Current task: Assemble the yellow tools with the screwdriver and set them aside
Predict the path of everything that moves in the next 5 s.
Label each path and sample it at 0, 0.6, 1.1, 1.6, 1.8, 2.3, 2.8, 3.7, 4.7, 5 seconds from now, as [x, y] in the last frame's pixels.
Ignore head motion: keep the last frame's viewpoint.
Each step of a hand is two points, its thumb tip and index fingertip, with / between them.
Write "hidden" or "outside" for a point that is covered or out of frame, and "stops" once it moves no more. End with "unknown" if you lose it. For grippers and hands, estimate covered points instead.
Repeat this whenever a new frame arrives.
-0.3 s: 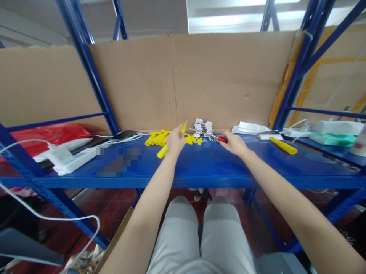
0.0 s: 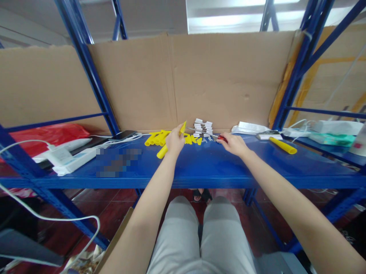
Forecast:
yellow T-shaped scraper tool: [172, 140] [172, 141] [172, 141] [172, 140] [172, 140] [172, 140] [172, 141] [169, 147] stops
red-handled screwdriver: [214, 136] [214, 137] [214, 137] [213, 136] [214, 137] [213, 137] [213, 138] [212, 142] stops
left hand: [181, 132]/[182, 124] [182, 132]/[183, 124] [182, 132]/[183, 123] [181, 132]/[182, 123] [182, 132]/[183, 123] [182, 132]/[183, 123] [182, 132]/[183, 123] [183, 137]/[183, 132] stops
right hand: [217, 139]/[218, 138] [217, 140]/[217, 138] [216, 140]/[217, 139] [216, 141]/[216, 139] [216, 141]/[217, 139] [216, 141]/[217, 140] [217, 141]/[219, 141] [215, 145]/[218, 144] [214, 147]/[217, 149] [215, 147]/[216, 146]

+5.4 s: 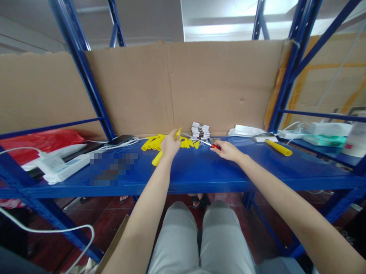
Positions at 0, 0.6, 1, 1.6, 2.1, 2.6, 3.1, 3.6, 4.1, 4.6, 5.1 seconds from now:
yellow T-shaped scraper tool: [167, 148] [169, 144] [169, 144] [169, 144] [169, 144] [170, 143] [170, 144] [170, 143] [170, 143] [171, 145] [174, 153]
left hand: [178, 134]/[177, 130] [179, 133]/[178, 127] [178, 133]/[177, 126] [179, 134]/[178, 126] [178, 134]/[177, 126] [179, 132]/[179, 126] [178, 133]/[178, 126] [178, 135]/[178, 125] [179, 133]/[178, 126] [179, 140]/[181, 126] [185, 150]/[186, 140]

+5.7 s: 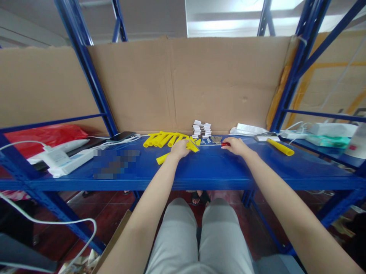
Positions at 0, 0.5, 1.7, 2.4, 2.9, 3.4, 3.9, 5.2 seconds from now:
right hand: [221, 146]/[221, 145] [224, 148]/[223, 148] [220, 148]/[221, 146] [211, 144]/[209, 145] [207, 142]/[204, 144] [209, 144]/[206, 145] [204, 142]/[203, 143] [195, 144]/[196, 145]

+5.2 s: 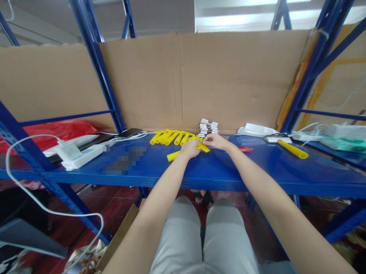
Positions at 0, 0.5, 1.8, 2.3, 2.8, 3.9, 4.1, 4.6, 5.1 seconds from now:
yellow T-shaped scraper tool: [187, 151] [187, 151] [188, 151] [188, 151] [192, 148] [197, 138] [193, 138] [197, 151] [197, 150]
left hand: [200, 149]/[200, 142] [202, 149]/[203, 141] [203, 150]/[204, 141] [203, 149]/[204, 141] [201, 147]/[204, 136] [200, 140]/[207, 129] [198, 134]/[198, 121] [203, 142]/[199, 134] [203, 144]/[200, 137]
right hand: [202, 143]/[203, 144] [202, 146]/[202, 142] [203, 149]/[201, 143] [202, 145]/[201, 140] [207, 141]/[204, 135] [215, 136]/[212, 136] [221, 141]/[216, 140] [217, 142]/[213, 141] [217, 143]/[214, 144]

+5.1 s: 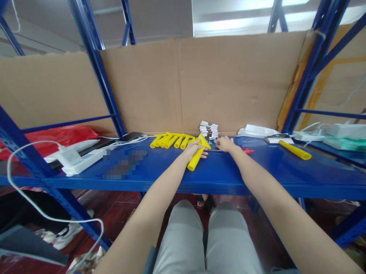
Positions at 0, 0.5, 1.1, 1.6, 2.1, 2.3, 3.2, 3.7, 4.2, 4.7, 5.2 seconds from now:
red-handled screwdriver: [232, 151] [232, 151] [232, 151] [232, 151] [232, 151] [232, 151] [232, 151] [230, 151] [229, 147] [230, 136] [226, 133]
left hand: [203, 147]/[200, 139] [203, 147]/[200, 139] [205, 148]/[204, 140] [205, 147]/[205, 140] [207, 146]/[207, 140] [207, 147]/[205, 142] [196, 144]/[195, 139] [196, 144]/[193, 139] [196, 144]/[193, 139] [197, 145]/[195, 140] [198, 147]/[197, 141]
right hand: [218, 145]/[215, 146] [215, 141]/[213, 144] [208, 140]/[208, 142] [207, 139]/[208, 139] [204, 140]/[206, 138] [203, 141]/[205, 139] [214, 143]/[215, 142] [232, 154]/[234, 153] [232, 147]/[232, 146] [234, 136]/[234, 134] [230, 134]/[227, 132]

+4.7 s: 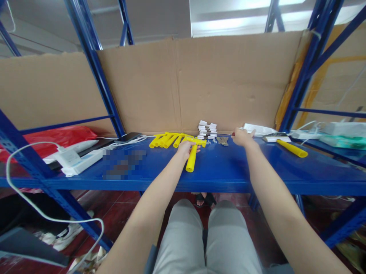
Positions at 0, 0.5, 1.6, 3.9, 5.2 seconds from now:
yellow T-shaped scraper tool: [193, 153] [193, 154] [194, 153] [185, 152] [184, 152]
red-handled screwdriver: [228, 135] [224, 132] [222, 133] [216, 140] [216, 140]
left hand: [196, 144]/[194, 139] [197, 146]/[195, 141] [197, 145]/[195, 140] [190, 141]/[187, 138] [187, 142]/[185, 139]
right hand: [232, 135]/[232, 134] [228, 133]/[226, 131] [227, 133]/[225, 132] [221, 142]/[222, 139] [220, 141]/[221, 140]

